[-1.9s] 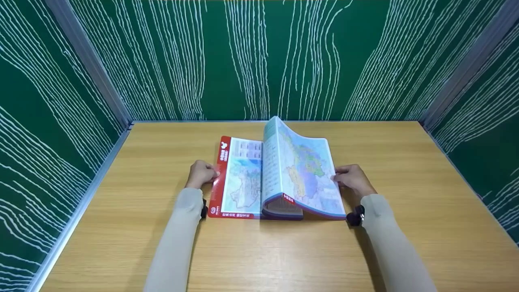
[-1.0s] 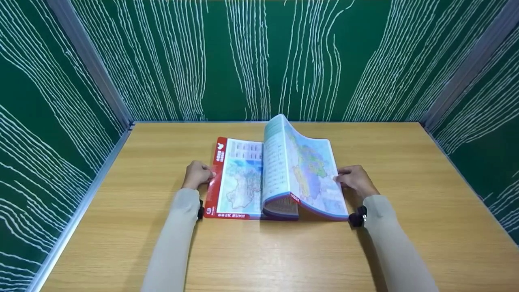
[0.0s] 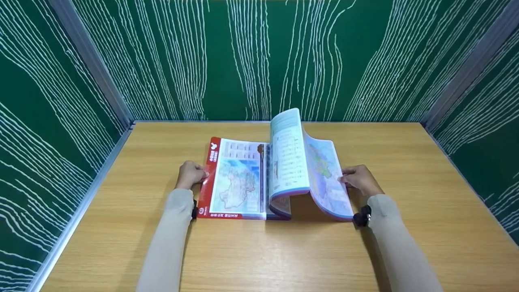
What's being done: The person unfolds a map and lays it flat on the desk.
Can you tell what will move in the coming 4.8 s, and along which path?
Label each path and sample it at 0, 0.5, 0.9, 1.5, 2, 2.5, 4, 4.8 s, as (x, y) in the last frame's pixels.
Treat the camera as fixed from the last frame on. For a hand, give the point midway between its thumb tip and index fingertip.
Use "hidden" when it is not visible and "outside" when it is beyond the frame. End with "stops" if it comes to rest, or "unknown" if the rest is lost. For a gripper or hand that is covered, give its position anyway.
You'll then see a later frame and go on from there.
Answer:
left hand: (217, 172) (212, 172) (211, 172) (207, 172) (202, 170) (198, 171) (191, 170) (189, 170)
right hand: (349, 175) (349, 174) (353, 175) (354, 174) (358, 174) (360, 174) (370, 174) (373, 173)

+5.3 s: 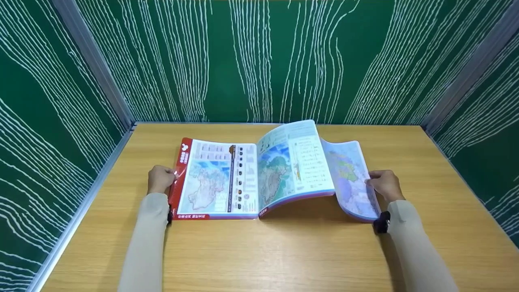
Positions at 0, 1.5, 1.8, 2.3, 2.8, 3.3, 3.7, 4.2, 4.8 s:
colorful three-panel folding map: (290, 168) (287, 173) (287, 174) (286, 175) (286, 176) (285, 178) (282, 180) stops
left hand: (186, 172) (179, 172) (179, 173) (178, 172) stops
right hand: (377, 176) (388, 178) (390, 178) (393, 178) (395, 178) (397, 178) stops

